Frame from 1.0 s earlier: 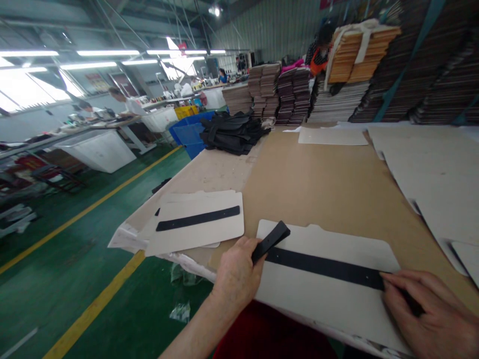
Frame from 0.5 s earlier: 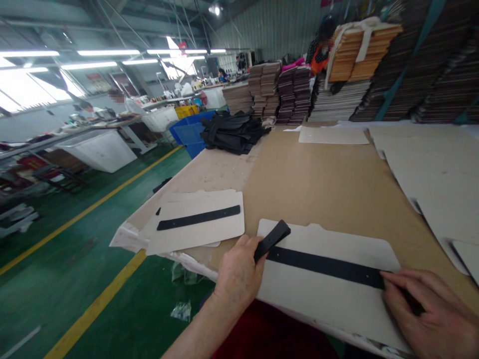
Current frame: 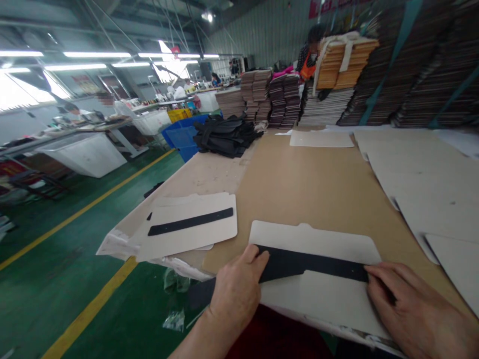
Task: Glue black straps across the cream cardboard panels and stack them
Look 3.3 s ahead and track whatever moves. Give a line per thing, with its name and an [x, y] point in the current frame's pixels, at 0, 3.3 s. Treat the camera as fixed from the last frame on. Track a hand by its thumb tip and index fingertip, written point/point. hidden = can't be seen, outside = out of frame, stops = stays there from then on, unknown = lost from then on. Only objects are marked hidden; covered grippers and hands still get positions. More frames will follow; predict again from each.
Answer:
cream cardboard panel: [320, 139] [318, 128]
bunch of black straps: [275, 267] [267, 123]
left hand: [249, 275]/[268, 255] [264, 132]/[265, 136]
right hand: [379, 285]/[364, 275] [329, 144]/[334, 141]

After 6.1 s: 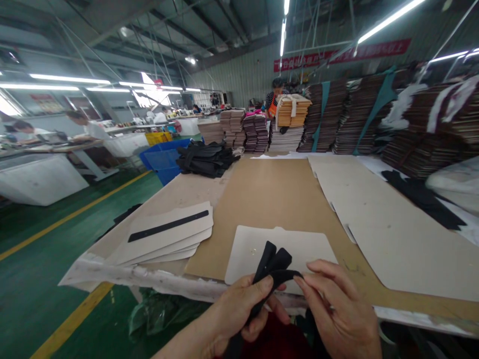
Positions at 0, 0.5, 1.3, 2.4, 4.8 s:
bunch of black straps: [269, 264] [249, 275] [235, 236] [235, 233] [246, 241]
black strap: [284, 276] [286, 292] [280, 253] [279, 250] [284, 254]
left hand: [275, 277]/[284, 289] [259, 303]/[259, 296] [244, 251]/[239, 252] [248, 245]/[240, 248] [241, 251]/[243, 246]
right hand: [306, 285]/[302, 286] [318, 286]/[317, 302] [326, 251]/[328, 252] [325, 252]/[325, 250] unknown

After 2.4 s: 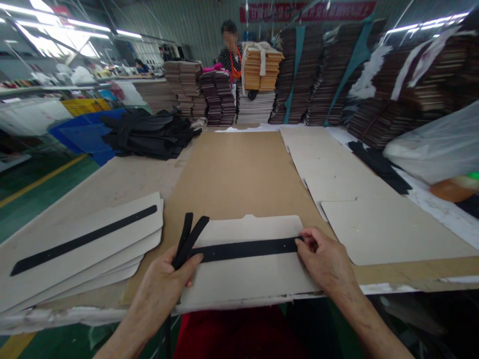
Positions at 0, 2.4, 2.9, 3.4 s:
bunch of black straps: [188, 238] [208, 242] [210, 244] [217, 263]
left hand: [206, 252]/[198, 254] [201, 256]/[204, 248] [203, 257]/[208, 246] [188, 279]/[214, 254]

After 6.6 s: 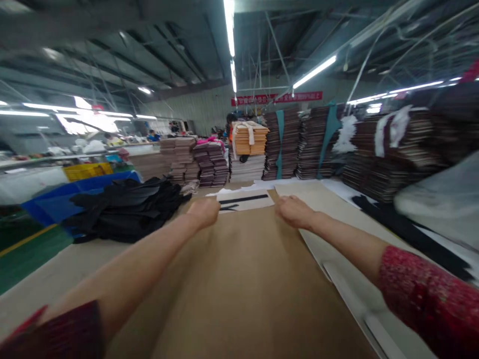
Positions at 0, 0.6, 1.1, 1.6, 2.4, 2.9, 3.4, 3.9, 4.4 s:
cream cardboard panel: [393, 339] outside outside outside hidden hidden hidden hidden hidden
bunch of black straps: [227, 207] outside hidden hidden hidden hidden hidden hidden outside
left hand: [219, 216]/[214, 216] outside unknown
right hand: [281, 214]/[279, 216] outside outside unknown

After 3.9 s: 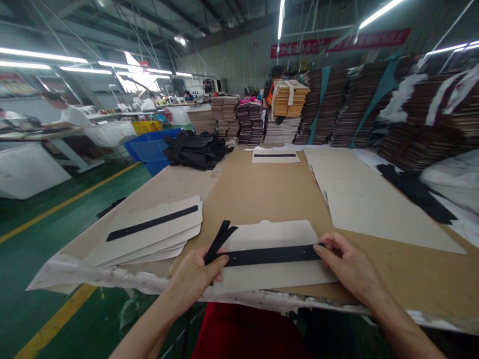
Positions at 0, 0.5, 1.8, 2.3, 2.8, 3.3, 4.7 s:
cream cardboard panel: [269, 258] [269, 258] [265, 252] [267, 254] [268, 254] [268, 252] [280, 224]
bunch of black straps: [219, 240] [225, 237] [227, 251] [228, 241] [230, 240] [248, 257] [251, 236]
black strap: [269, 255] [268, 246] [270, 252] [271, 250] [271, 250] [271, 249] [275, 228]
left hand: [229, 256]/[226, 256] [231, 247]/[230, 247] [227, 259]/[232, 259] [227, 253]/[228, 254] [228, 253]/[227, 254] [223, 265]/[244, 253] [225, 228]/[239, 232]
right hand: [316, 245]/[320, 246] [310, 238]/[313, 239] [309, 245]/[313, 247] [310, 246]/[314, 247] [309, 246]/[313, 247] [311, 244]/[303, 242] [316, 228]/[306, 230]

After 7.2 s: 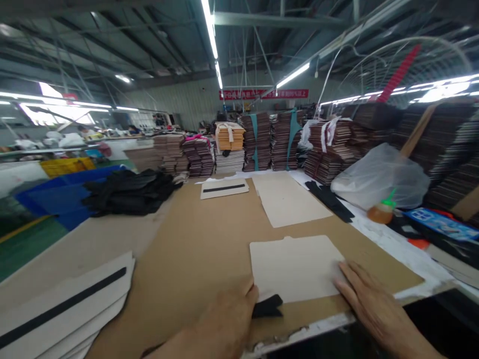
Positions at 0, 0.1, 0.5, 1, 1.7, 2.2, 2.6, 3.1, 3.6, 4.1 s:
cream cardboard panel: [298, 268] [281, 287] [220, 330] [214, 329] [216, 331] [216, 331] [217, 330] [217, 329] [219, 330] [222, 326]
bunch of black straps: [267, 307] [241, 335] outside outside [144, 333] [148, 333] [150, 331] [152, 330] [155, 358] [164, 331]
black strap: hidden hidden hidden outside [215, 318] [216, 315] [217, 314] [218, 314] [224, 318] [225, 313]
left hand: [241, 325]/[262, 295] outside/[239, 318] outside outside [161, 353]/[165, 351] [169, 346]/[170, 352] [171, 342]/[171, 346] [170, 342]/[171, 346] outside [164, 351]/[166, 355]
right hand: [340, 286]/[336, 272] [332, 309]/[324, 298] [281, 329]/[275, 316] outside [264, 284]/[264, 284] [262, 277]/[263, 273] [263, 278]/[263, 273] [262, 280]/[263, 278] [264, 285]/[266, 284] [264, 284]/[266, 284]

